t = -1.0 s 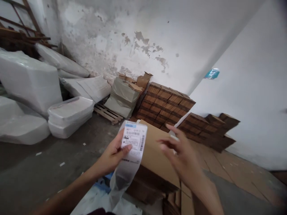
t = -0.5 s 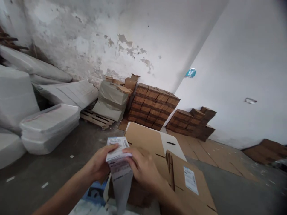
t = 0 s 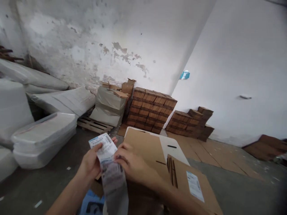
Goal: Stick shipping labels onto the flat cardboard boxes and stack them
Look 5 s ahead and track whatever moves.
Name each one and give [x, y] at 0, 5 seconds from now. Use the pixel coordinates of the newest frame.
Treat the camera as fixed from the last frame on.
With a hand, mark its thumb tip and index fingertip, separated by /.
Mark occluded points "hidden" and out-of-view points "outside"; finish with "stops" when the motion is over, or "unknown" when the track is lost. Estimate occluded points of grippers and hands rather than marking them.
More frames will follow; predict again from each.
strip of white shipping labels: [110, 167] [117, 178]
left hand: [105, 145]/[112, 139] [116, 158]/[115, 163]
right hand: [118, 161]/[115, 155] [142, 144]/[145, 138]

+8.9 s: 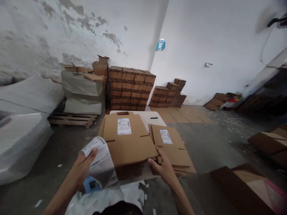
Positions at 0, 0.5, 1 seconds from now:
strip of white shipping labels: [100, 160] [96, 157] [91, 154]
flat brown cardboard box: [128, 139] [131, 136] [168, 141]
right hand: [150, 157]/[152, 146] [157, 145]/[155, 148] [189, 150]/[194, 155]

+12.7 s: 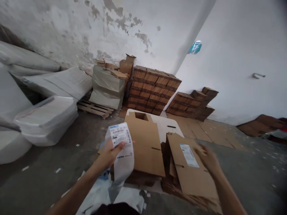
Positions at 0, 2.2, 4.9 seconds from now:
strip of white shipping labels: [122, 149] [113, 154] [119, 160]
left hand: [128, 141]/[130, 136] [102, 140]/[105, 137] [120, 148]/[120, 148]
right hand: [194, 146]/[196, 144] [134, 146]/[135, 147] [202, 146]/[206, 146]

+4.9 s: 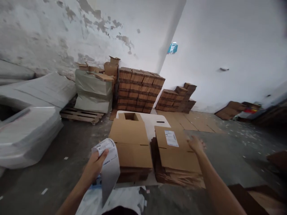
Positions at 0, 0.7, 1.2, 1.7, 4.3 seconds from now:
strip of white shipping labels: [109, 161] [102, 156] [116, 161] [97, 163] [108, 154]
flat brown cardboard box: [176, 149] [182, 150] stops
left hand: [109, 149]/[110, 150] [103, 148]/[95, 136] [111, 149]/[120, 152] [91, 147]/[101, 141] [96, 147]/[99, 146]
right hand: [185, 136]/[188, 135] [164, 148]/[168, 136] [124, 153]/[120, 149] [106, 157]/[101, 148] unknown

